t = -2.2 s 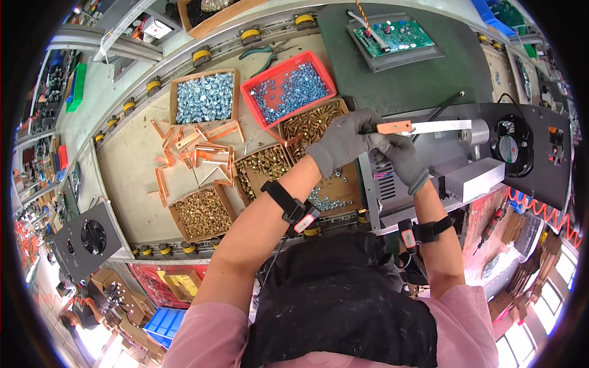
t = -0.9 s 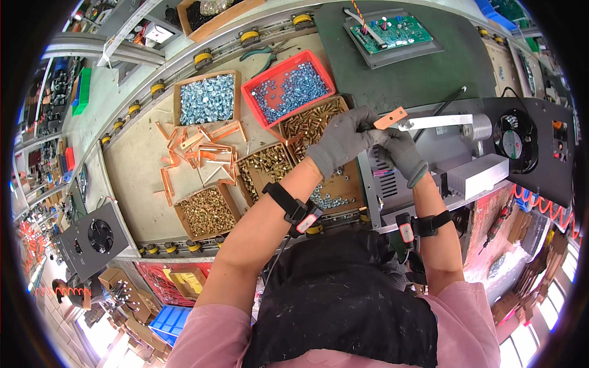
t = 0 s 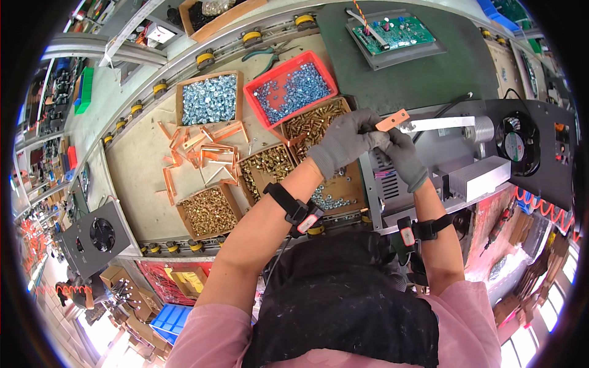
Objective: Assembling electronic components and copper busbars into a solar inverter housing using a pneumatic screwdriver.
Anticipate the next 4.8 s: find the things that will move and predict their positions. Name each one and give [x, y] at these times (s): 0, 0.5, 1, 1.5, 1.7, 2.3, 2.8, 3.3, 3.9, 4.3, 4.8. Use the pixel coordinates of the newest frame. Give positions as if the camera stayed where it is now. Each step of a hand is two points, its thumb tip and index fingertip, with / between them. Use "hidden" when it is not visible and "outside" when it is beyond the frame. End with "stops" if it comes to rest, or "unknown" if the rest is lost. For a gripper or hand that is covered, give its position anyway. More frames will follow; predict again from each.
copper busbar bracket: [391, 121] [391, 129] [395, 136] [399, 141] [397, 140] [399, 134] [397, 131] stops
dark metal inverter housing with fan: [468, 161] [468, 161] [468, 161] [468, 161] [468, 161] [468, 161] [468, 161] [468, 161] [468, 161] [468, 161] [482, 153]
brass bolt: hidden hidden hidden hidden hidden hidden hidden hidden [311, 145] [358, 164] [474, 145]
left hand: [385, 137]/[379, 131] [384, 144]/[377, 135] [385, 152]/[383, 140] [388, 151]/[387, 139] [389, 156]/[391, 142] [397, 151]/[396, 137] [391, 152]/[386, 137] [324, 145]/[328, 130] [313, 152]/[318, 140] [327, 154]/[330, 135] [368, 120]/[371, 117]
right hand: [377, 139]/[372, 141] [378, 140]/[375, 139] [384, 142]/[379, 142] [384, 142]/[380, 140] [381, 153]/[376, 142] [381, 138]/[382, 133] [390, 133]/[384, 145] [406, 158]/[398, 164] [342, 176]/[347, 158] [361, 175]/[363, 168] [476, 151]/[469, 135]

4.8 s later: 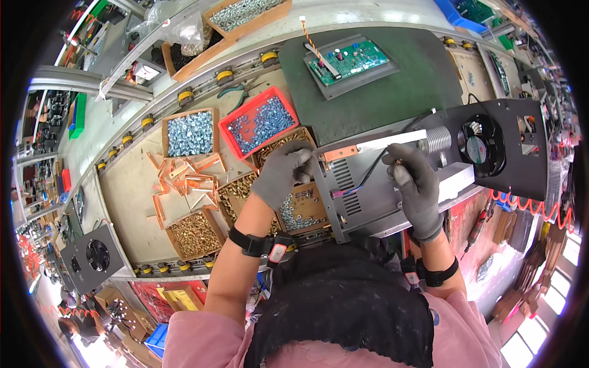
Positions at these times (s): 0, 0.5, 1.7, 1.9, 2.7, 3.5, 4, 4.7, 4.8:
copper busbar bracket: [339, 154] [348, 162] [344, 160] [344, 157] [348, 159] [349, 154] stops
brass bolt: [398, 162] [365, 152] hidden hidden hidden hidden hidden hidden hidden
left hand: [307, 151]/[313, 148] [331, 167]/[336, 156] [324, 158]/[327, 156] [332, 160]/[329, 155] [336, 165]/[329, 150] [342, 159]/[339, 148] [356, 152]/[355, 145] [355, 162]/[353, 141] [355, 163]/[354, 143]
right hand: [401, 166]/[392, 154] [374, 154]/[370, 141] [361, 156]/[356, 150] [363, 156]/[356, 149] [357, 153]/[362, 151] [364, 150]/[371, 144] [370, 144]/[371, 142] [369, 148]/[374, 142] [369, 149]/[373, 142]

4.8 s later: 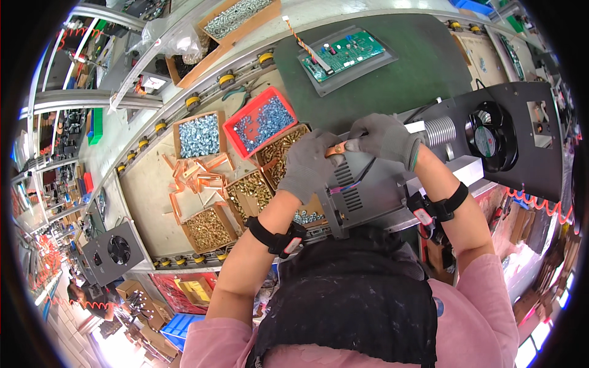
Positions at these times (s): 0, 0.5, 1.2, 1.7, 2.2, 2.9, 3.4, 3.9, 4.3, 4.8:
red pneumatic screwdriver: [494, 215] [494, 215] [494, 215] [494, 215] [494, 215] [503, 211] [510, 261] [489, 283] [415, 226] [351, 212]
left hand: [337, 160]/[335, 140] [337, 159]/[331, 144] [296, 146]/[295, 133] [326, 140]/[333, 137] [342, 134]/[351, 121] [345, 136]/[353, 133] [336, 141]/[341, 135] [235, 183]/[233, 177] [280, 209]/[278, 201] [311, 203]/[307, 204]
right hand: [349, 146]/[357, 138] [332, 149]/[349, 142] [329, 154]/[348, 146] [410, 85]/[405, 83] [496, 244]/[491, 236] [493, 220]/[502, 222] [512, 256]/[509, 257] [512, 297]/[532, 228] [445, 240]/[439, 160] [347, 219]/[330, 172]

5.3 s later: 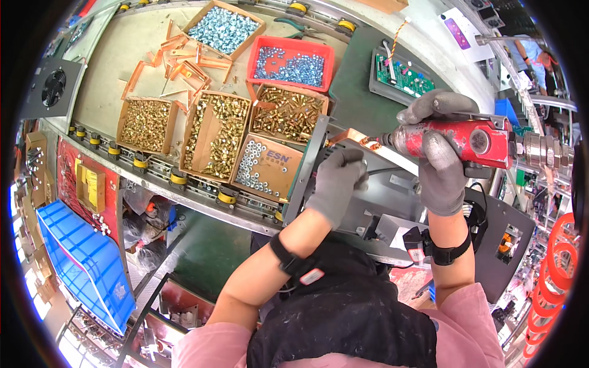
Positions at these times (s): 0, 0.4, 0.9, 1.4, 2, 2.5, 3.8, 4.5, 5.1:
red pneumatic screwdriver: [457, 143] [454, 144] [447, 152] [445, 162] [460, 172] [460, 159] [456, 157] [459, 160] [478, 294]
left hand: [364, 169]/[366, 161] [356, 153]/[357, 141] [358, 155]/[357, 141] [314, 185]/[313, 174] [279, 173]/[278, 168] [368, 160]/[369, 158] [367, 158]/[374, 157] [347, 182]/[352, 175] [363, 134]/[367, 98]
right hand: [431, 139]/[439, 101] [424, 147]/[427, 109] [404, 151]/[413, 129] [408, 163]/[416, 138] [429, 178]/[441, 130] [434, 164]/[444, 124] [425, 160]/[440, 125] [431, 158]/[443, 137] [470, 284]/[487, 271]

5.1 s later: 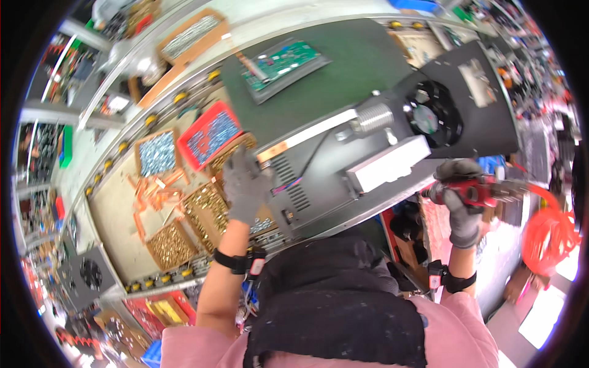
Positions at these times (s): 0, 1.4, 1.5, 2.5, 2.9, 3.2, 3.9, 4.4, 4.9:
dark metal inverter housing with fan: [377, 143] [363, 139] [359, 138] [330, 125] [327, 131] [354, 131] [345, 149] [345, 149] [330, 198]
red pneumatic screwdriver: [469, 191] hidden hidden hidden hidden hidden hidden [472, 244] [472, 244]
silver pneumatic wrench with long socket shaft: hidden outside outside [350, 104] [351, 106] [355, 91] hidden hidden hidden
left hand: [264, 168]/[244, 147] [250, 158]/[235, 137] [249, 157]/[234, 136] [246, 136]/[246, 134] [252, 147]/[246, 142] [272, 158]/[249, 140] [253, 178]/[246, 169] [242, 175]/[225, 154] [225, 248]/[213, 249]

